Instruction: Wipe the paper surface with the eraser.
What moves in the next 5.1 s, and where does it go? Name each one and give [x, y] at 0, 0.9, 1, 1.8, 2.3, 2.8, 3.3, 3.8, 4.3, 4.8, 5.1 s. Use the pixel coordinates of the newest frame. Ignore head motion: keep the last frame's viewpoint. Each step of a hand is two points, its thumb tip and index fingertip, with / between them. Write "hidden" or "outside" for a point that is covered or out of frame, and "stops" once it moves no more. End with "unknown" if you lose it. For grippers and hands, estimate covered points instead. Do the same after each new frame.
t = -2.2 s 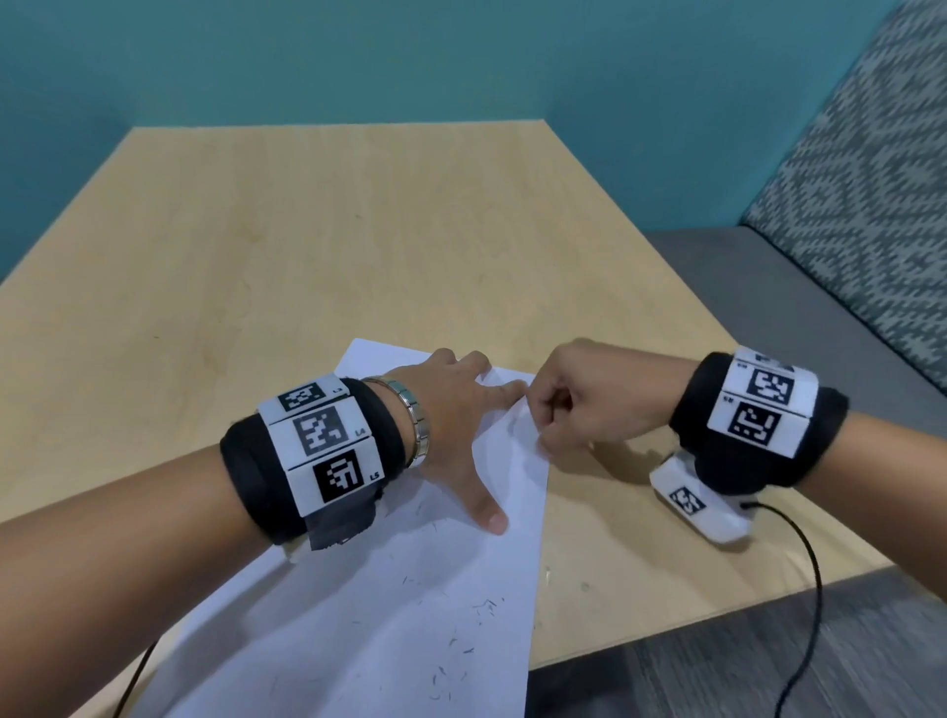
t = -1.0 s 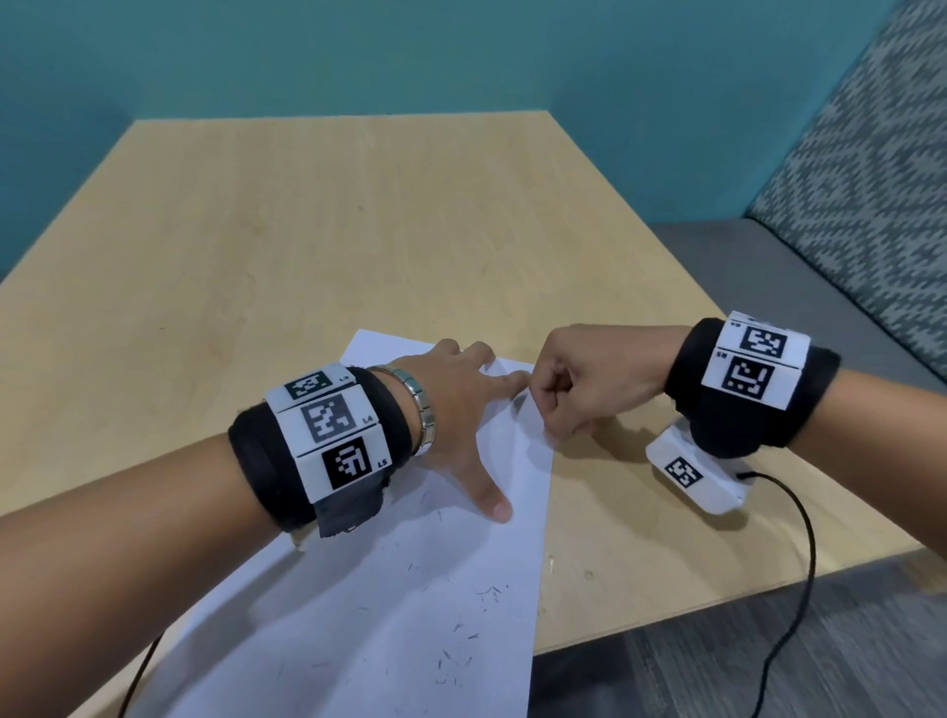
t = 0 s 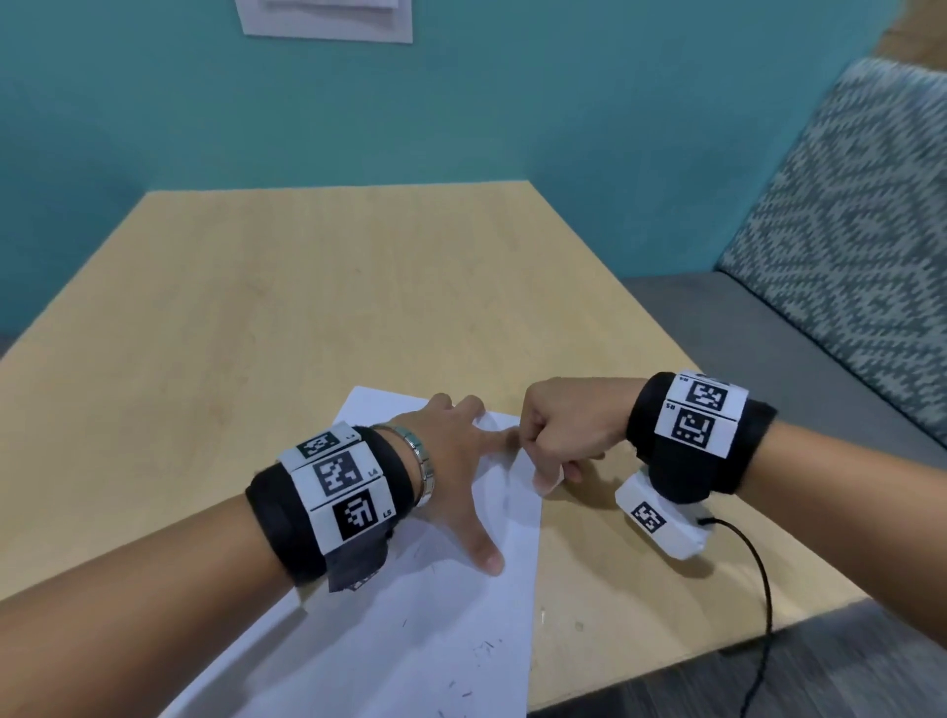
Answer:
white paper sheet: [392, 607] [334, 537] [324, 528] [316, 493] stops
small white eraser: [550, 483] [525, 440] [521, 440] [436, 552] [432, 568] [444, 521] [442, 503] [457, 499] [468, 517] [474, 543] [482, 516]
left hand: [498, 572]/[532, 446] [412, 569]/[460, 423] [418, 551]/[408, 431] [417, 607]/[452, 465] [418, 611]/[460, 471] [444, 599]/[463, 474] [440, 600]/[456, 469] [441, 604]/[466, 460] [442, 605]/[477, 461] [440, 607]/[479, 457] [439, 604]/[481, 455]
right hand: [544, 482]/[559, 472] [522, 442]/[546, 449] [517, 439]/[542, 449] [433, 544]/[450, 536] [440, 565]/[456, 558] [447, 525]/[466, 518] [443, 513]/[462, 509] [458, 507]/[477, 502] [470, 520]/[487, 515] [474, 544]/[493, 535] [481, 524]/[500, 517]

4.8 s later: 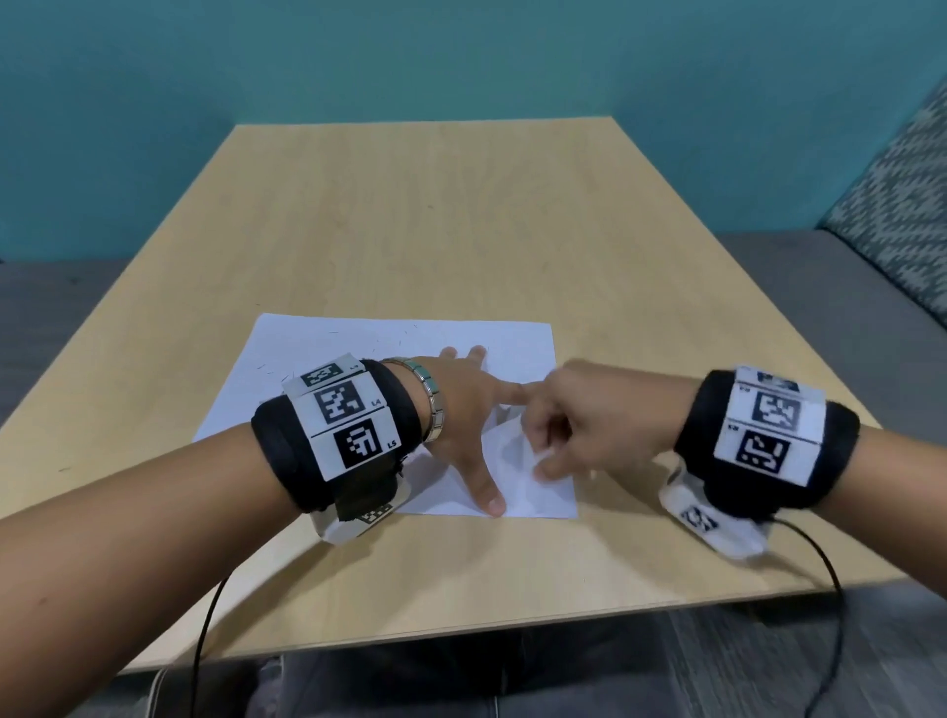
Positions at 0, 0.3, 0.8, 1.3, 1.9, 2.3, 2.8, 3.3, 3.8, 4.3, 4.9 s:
white paper sheet: [391, 404] [391, 404] [391, 404] [391, 404] [388, 429] stops
small white eraser: [536, 465] [545, 441] [540, 456] [507, 454] [533, 391] [471, 423] [475, 393] [487, 389] [490, 417] [494, 445] [519, 410]
left hand: [499, 517]/[543, 390] [499, 514]/[546, 388] [500, 516]/[542, 393] [494, 517]/[495, 368] [463, 493]/[492, 363] [467, 499]/[497, 373] [468, 497]/[493, 360] [470, 496]/[501, 369] [469, 496]/[505, 373] [470, 497]/[513, 372] [472, 498]/[518, 374]
right hand: [536, 467]/[555, 459] [544, 449]/[564, 443] [538, 461]/[561, 455] [506, 452]/[526, 449] [529, 394]/[549, 398] [475, 429]/[491, 425] [485, 398]/[495, 398] [493, 398]/[507, 394] [492, 424]/[506, 416] [499, 443]/[514, 437] [521, 418]/[538, 410]

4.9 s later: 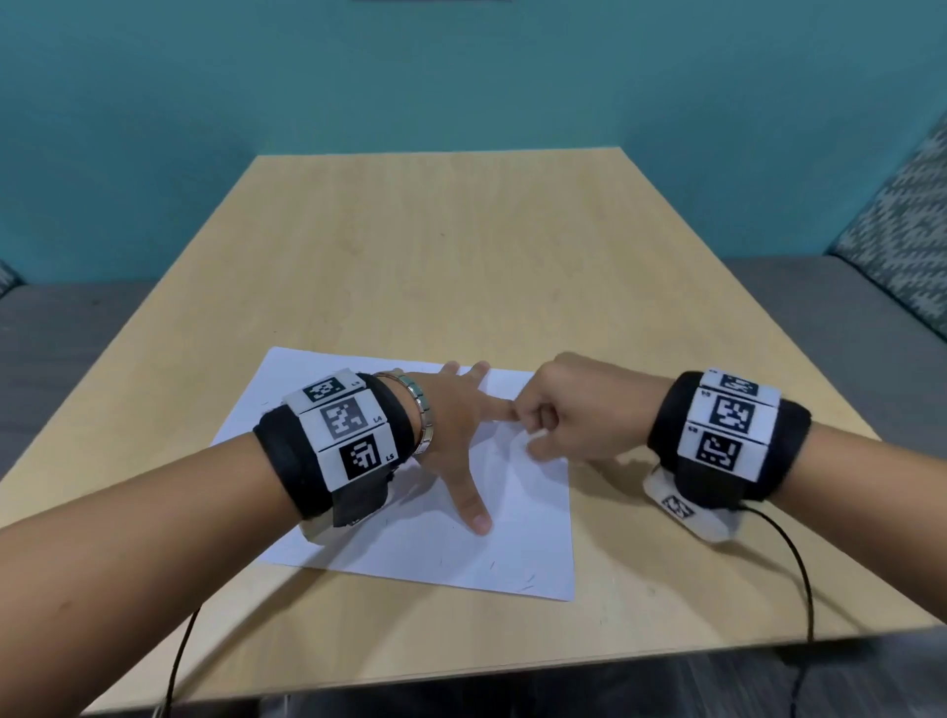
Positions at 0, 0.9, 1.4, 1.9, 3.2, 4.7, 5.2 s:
white paper sheet: [401, 456] [401, 456] [388, 451] [370, 451] stops
small white eraser: [533, 441] [500, 462] [544, 390] [518, 413] [481, 485] [499, 520] [504, 511]
left hand: [485, 531]/[531, 404] [483, 530]/[520, 385] [456, 538]/[491, 388] [448, 523]/[469, 384] [465, 545]/[498, 407] [469, 545]/[504, 394] [468, 546]/[503, 393]
right hand: [534, 449]/[551, 442] [505, 460]/[522, 456] [545, 393]/[566, 396] [513, 415]/[534, 418] [485, 478]/[502, 474] [504, 512]/[525, 506] [507, 508]/[529, 503]

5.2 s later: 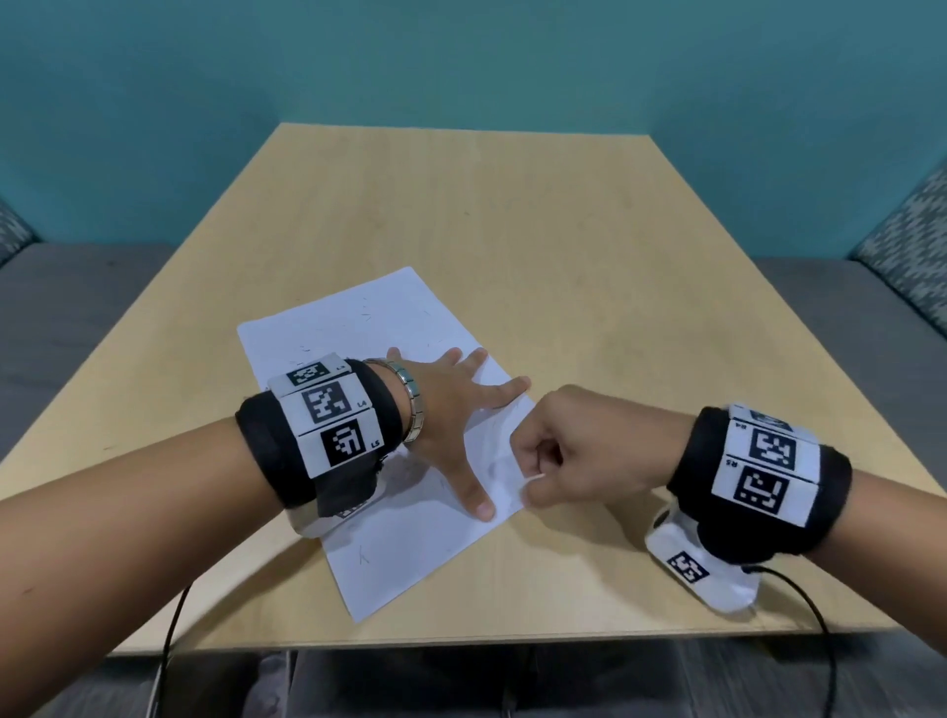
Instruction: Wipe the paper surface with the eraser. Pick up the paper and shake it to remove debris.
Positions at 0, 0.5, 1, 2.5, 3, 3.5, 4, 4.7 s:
white paper sheet: [394, 417] [394, 417] [397, 414] [426, 413] [425, 409] [389, 401] [124, 539] outside
small white eraser: [527, 487] [540, 416] [583, 391] hidden hidden hidden [647, 431] hidden
left hand: [489, 519]/[527, 373] [488, 516]/[527, 370] [444, 476]/[504, 371] [371, 390]/[334, 362] [368, 394]/[356, 375] [263, 396]/[239, 400] outside outside
right hand: [530, 485]/[553, 481] [548, 414]/[567, 414] [585, 398]/[604, 402] [485, 400]/[502, 384] [502, 365]/[495, 357] [467, 366]/[461, 345] [235, 446]/[222, 438] outside

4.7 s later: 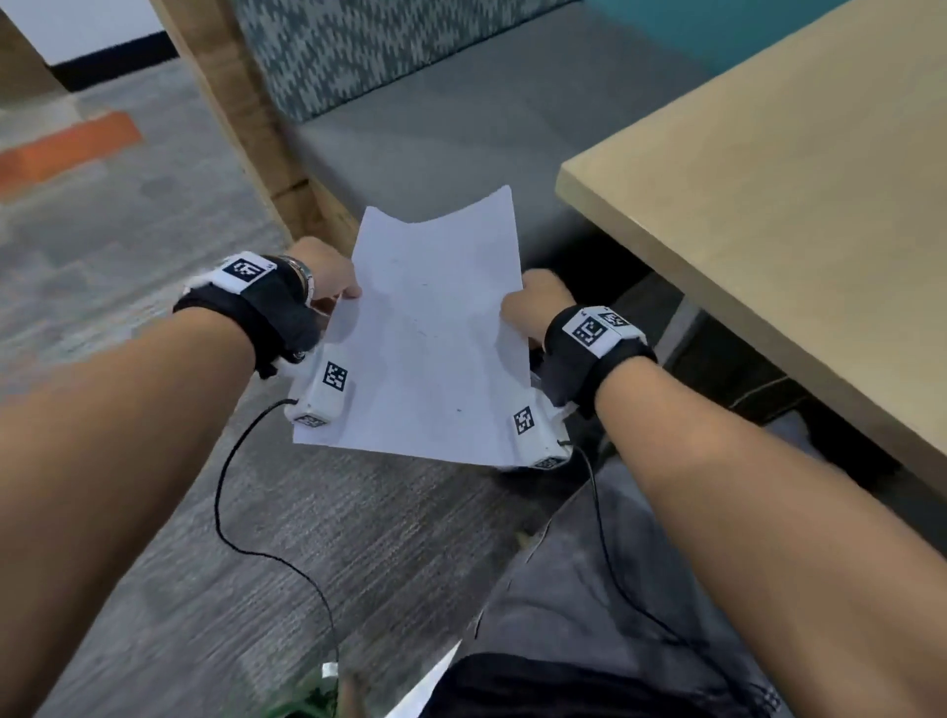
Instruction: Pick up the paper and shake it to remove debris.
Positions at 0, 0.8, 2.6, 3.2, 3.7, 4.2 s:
white paper sheet: [432, 338] [495, 456] [527, 436] [523, 430] [516, 231] outside
left hand: [354, 292]/[352, 290] [448, 437]/[441, 438] [516, 395]/[514, 410] [513, 398]/[512, 404] [465, 253]/[466, 268] outside
right hand: [507, 305]/[502, 305] [544, 429]/[544, 427] [567, 421]/[564, 428] [552, 400]/[554, 403] [556, 243]/[553, 244] outside

